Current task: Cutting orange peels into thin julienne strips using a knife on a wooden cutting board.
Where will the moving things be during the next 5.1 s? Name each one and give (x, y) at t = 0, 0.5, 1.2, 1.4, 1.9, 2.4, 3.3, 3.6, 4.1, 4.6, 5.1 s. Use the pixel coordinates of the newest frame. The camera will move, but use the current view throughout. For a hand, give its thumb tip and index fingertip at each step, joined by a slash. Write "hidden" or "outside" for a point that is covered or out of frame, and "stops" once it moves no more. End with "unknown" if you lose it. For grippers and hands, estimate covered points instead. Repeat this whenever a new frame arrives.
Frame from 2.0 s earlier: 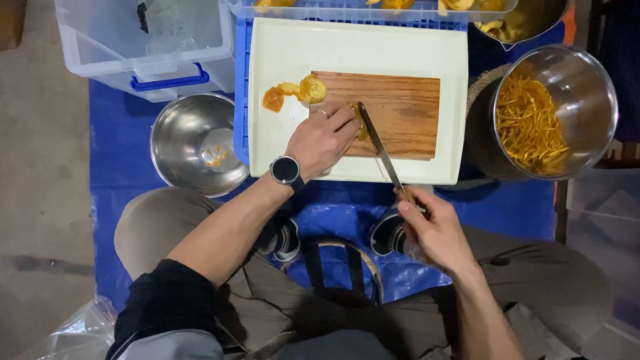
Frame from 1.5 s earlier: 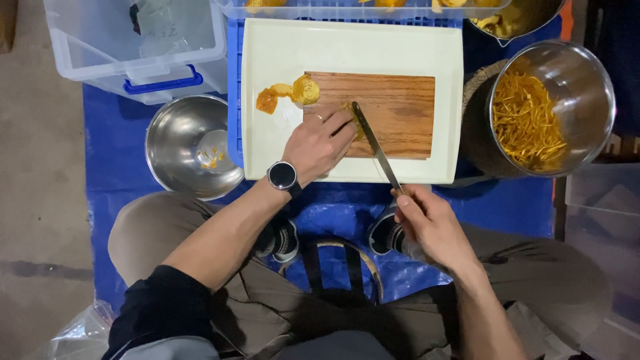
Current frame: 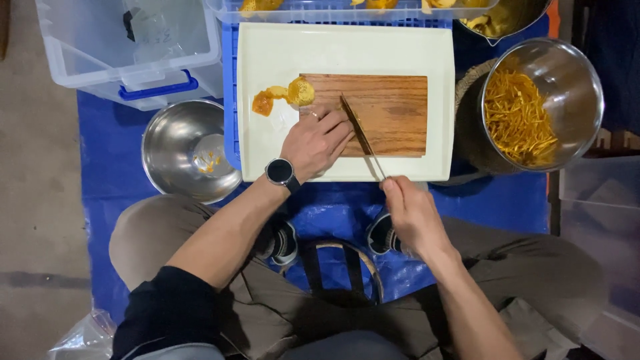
knife with wooden handle: (375, 162) (378, 168) (378, 158) (376, 162) (379, 168) (372, 156) (374, 162) (372, 160) (378, 160) (366, 152) (374, 160)
right hand: (385, 182)/(379, 195) (391, 191)/(388, 214) (390, 183)/(387, 207) (392, 187)/(391, 214) (391, 189)/(387, 217) (384, 178)/(380, 200) (388, 184)/(384, 210) (382, 185)/(375, 203) (394, 183)/(380, 199) (378, 176)/(374, 195) (390, 184)/(381, 203)

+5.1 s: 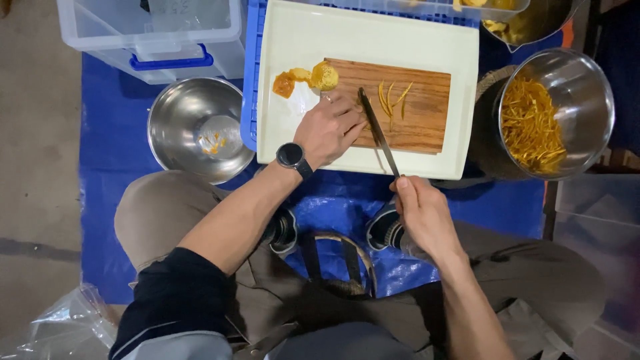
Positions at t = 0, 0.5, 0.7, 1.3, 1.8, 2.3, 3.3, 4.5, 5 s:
knife with wooden handle: (388, 155) (386, 152) (402, 161) (385, 159) (385, 157) (394, 149) (399, 163) (392, 166) (390, 166)
yellow-green orange peel piece: (364, 120) (365, 118) (365, 117) (365, 122) (365, 114) (365, 106) (365, 110) hidden hidden
left hand: (370, 121)/(364, 119) (369, 118)/(364, 120) (370, 121)/(363, 122) (370, 118)/(361, 120) (369, 122)/(360, 120) (360, 117)/(362, 110) (360, 114)/(364, 103) (295, 80)/(299, 61) (281, 88)/(280, 87)
right hand: (403, 179)/(391, 198) (399, 177)/(388, 190) (413, 188)/(394, 201) (396, 184)/(384, 203) (395, 182)/(386, 193) (407, 176)/(389, 188) (408, 192)/(394, 201) (403, 193)/(391, 200) (402, 192)/(389, 202)

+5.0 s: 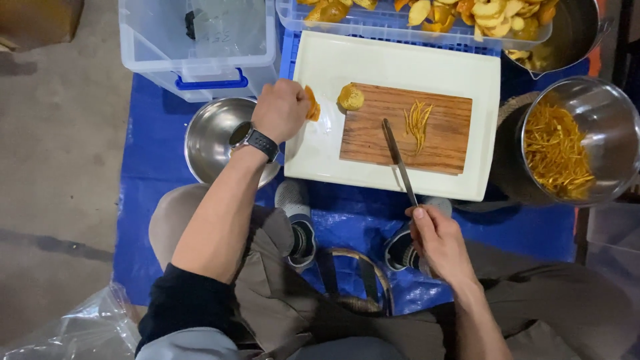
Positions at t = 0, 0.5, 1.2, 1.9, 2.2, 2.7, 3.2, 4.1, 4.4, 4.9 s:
narrow orange peel piece: (326, 94) (326, 94) (326, 94) (326, 94) (326, 94) (395, 145) (392, 149) hidden hidden hidden
round yellow peel piece: (351, 97) (351, 97) (351, 97) (346, 103) (332, 106) (308, 110) stops
left hand: (305, 105)/(305, 104) (308, 109)/(304, 106) (362, 109)/(355, 93) (347, 108)/(354, 95) (325, 98)/(334, 83) (399, 145)/(389, 140) (392, 145)/(388, 142) (396, 143)/(390, 140) stops
right hand: (418, 209)/(404, 218) (425, 206)/(409, 224) (426, 207)/(413, 231) (422, 208)/(408, 222) (424, 206)/(409, 218) (420, 208)/(405, 216) (415, 219)/(404, 222) (420, 208)/(412, 230) (417, 205)/(406, 228) (413, 195)/(406, 208)

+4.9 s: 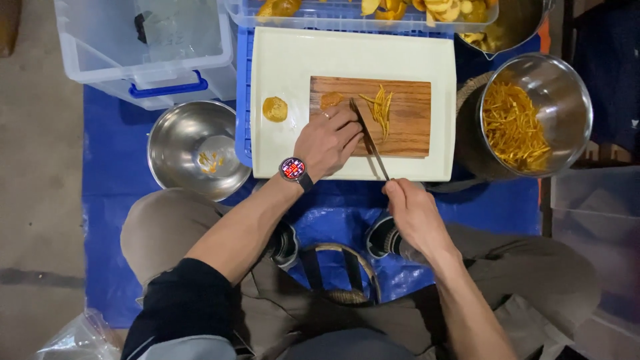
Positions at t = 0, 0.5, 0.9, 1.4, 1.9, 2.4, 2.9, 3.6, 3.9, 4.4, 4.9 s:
knife with wooden handle: (380, 163) (383, 168) (382, 163) (383, 169) (387, 177) (381, 168) (382, 176) (389, 162) (393, 160) stops
narrow orange peel piece: hidden (362, 137) (361, 137) (360, 137) (359, 137) hidden hidden hidden hidden (339, 124) (341, 123)
left hand: (364, 131)/(359, 129) (363, 130)/(359, 129) (362, 129)/(358, 130) (362, 131)/(357, 132) (363, 132)/(355, 132) (360, 129)/(355, 130) (359, 129)/(353, 130) (364, 134)/(362, 126) (337, 125)/(343, 120) (335, 132)/(338, 122) (350, 133)/(341, 118)
right hand: (390, 183)/(385, 196) (393, 190)/(388, 216) (388, 186)/(388, 199) (394, 193)/(391, 216) (397, 198)/(392, 222) (394, 192)/(386, 212) (393, 201)/(383, 215) (401, 185)/(388, 199) (409, 175)/(394, 207) (408, 177)/(393, 191) (410, 177)/(395, 192)

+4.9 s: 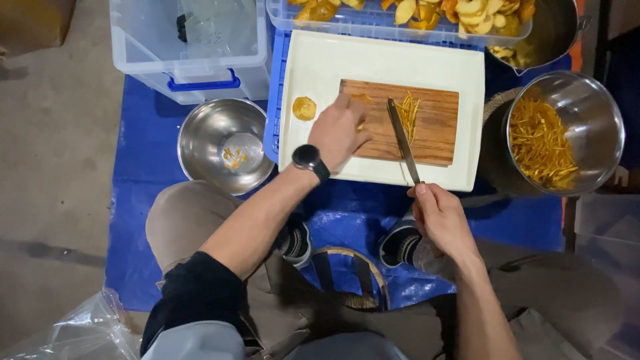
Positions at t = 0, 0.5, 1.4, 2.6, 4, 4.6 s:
knife with wooden handle: (411, 165) (415, 161) (410, 164) (397, 157) (403, 170) (404, 165)
flat oval orange peel piece: (361, 100) (361, 100) hidden hidden (375, 119) (376, 117)
left hand: (369, 138)/(362, 122) (291, 116)/(298, 110) (371, 119)/(364, 105) (383, 129)/(376, 132) (388, 128)/(379, 131) (389, 128)/(383, 130)
right hand: (425, 184)/(409, 198) (424, 184)/(410, 196) (420, 185)/(403, 198) (405, 174)/(398, 187) (414, 194)/(402, 211) (415, 188)/(401, 202)

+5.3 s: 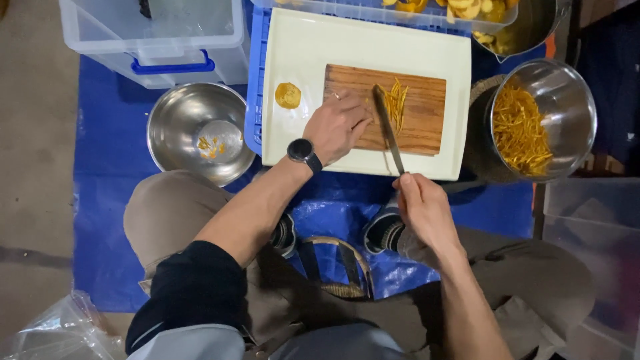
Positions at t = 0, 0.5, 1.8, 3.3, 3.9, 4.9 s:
knife with wooden handle: (396, 154) (388, 158) (388, 161) (408, 167) (401, 159) (397, 160)
round yellow peel piece: (288, 95) (288, 95) (288, 95) (288, 95) (288, 96) (359, 112)
left hand: (372, 118)/(367, 118) (373, 114)/(365, 118) (370, 115)/(363, 122) (361, 103)/(385, 102) (284, 106)/(286, 84) (338, 96)/(350, 73)
right hand: (405, 181)/(391, 192) (398, 184)/(387, 199) (396, 186)/(386, 198) (410, 198)/(425, 187) (413, 170)/(391, 179) (408, 177)/(393, 189)

